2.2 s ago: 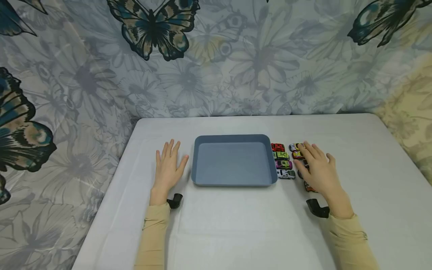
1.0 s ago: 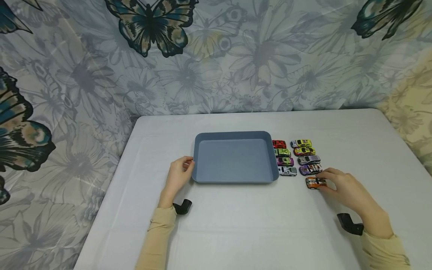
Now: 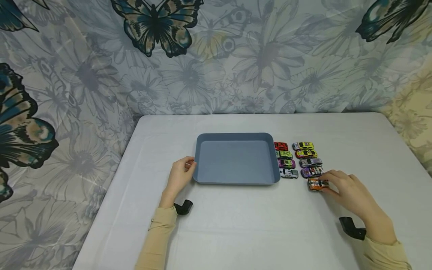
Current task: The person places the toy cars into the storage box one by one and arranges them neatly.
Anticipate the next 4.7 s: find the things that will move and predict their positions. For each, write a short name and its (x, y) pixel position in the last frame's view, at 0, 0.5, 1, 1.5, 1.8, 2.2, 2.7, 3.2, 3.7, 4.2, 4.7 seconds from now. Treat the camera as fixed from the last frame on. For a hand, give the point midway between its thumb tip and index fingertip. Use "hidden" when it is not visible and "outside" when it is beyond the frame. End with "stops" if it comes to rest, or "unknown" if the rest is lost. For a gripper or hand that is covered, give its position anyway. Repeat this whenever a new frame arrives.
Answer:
orange and white toy car: (318, 184) (314, 172) (294, 154) (264, 148) (249, 147) (238, 147) (229, 146) (220, 145) (212, 145) (209, 145) (209, 145)
right hand: (328, 186) (320, 172) (302, 157) (272, 149) (256, 148) (245, 148) (235, 147) (226, 145) (219, 145) (215, 145) (214, 145)

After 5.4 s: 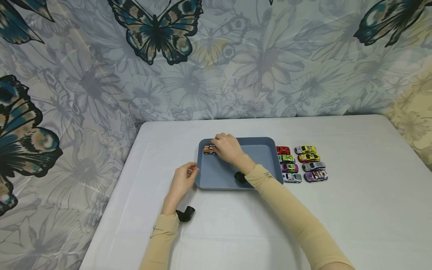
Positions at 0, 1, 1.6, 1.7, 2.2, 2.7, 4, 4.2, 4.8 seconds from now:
purple and white toy car: (316, 176) (316, 176) (316, 176) (316, 176) (316, 176) (316, 177) (315, 175) (314, 172) (299, 154)
right hand: (218, 145) (259, 150) (298, 160) (302, 162) (318, 173) (323, 176) (326, 176) (325, 174) (309, 156)

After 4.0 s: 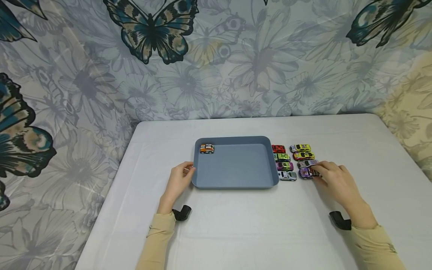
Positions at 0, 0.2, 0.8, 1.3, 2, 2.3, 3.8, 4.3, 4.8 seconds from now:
purple and white toy car: (310, 173) (309, 170) (294, 153) (265, 148) (231, 149) (219, 150) (205, 157) stops
right hand: (320, 174) (319, 171) (304, 154) (275, 149) (239, 150) (228, 152) (214, 157) (212, 157) (223, 151)

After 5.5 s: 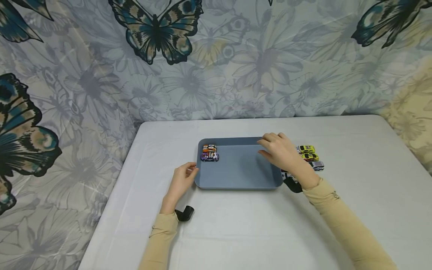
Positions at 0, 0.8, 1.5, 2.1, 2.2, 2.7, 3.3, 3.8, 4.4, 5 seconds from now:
silver toy car: (315, 166) (314, 166) (313, 166) (313, 166) (312, 166) (313, 166) (311, 166) (311, 163) (294, 153) (264, 150)
right hand: (264, 148) (307, 162) (322, 166) (324, 166) (324, 166) (323, 166) (323, 166) (323, 166) (305, 155) (275, 151)

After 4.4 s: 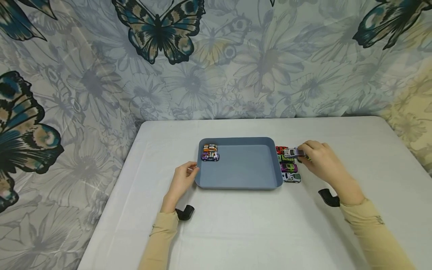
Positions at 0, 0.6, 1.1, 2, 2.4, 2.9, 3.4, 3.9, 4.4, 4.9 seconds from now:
silver toy car: (294, 153) (265, 150) (245, 152) (224, 160) (218, 162) (212, 164) stops
right hand: (305, 155) (276, 151) (255, 154) (234, 161) (228, 163) (222, 164) (219, 166) (218, 166) (225, 157) (253, 153)

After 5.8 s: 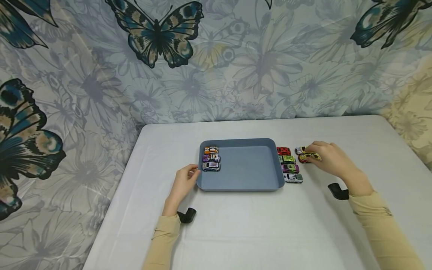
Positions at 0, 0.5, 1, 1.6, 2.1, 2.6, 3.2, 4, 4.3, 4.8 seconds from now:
yellow toy car with red trim: (309, 157) (309, 158) (309, 158) (308, 158) (306, 155) (298, 150) (269, 152) (236, 165) (229, 167) (217, 171)
right hand: (312, 157) (319, 157) (320, 158) (319, 158) (318, 157) (308, 152) (281, 155) (246, 168) (239, 169) (228, 173)

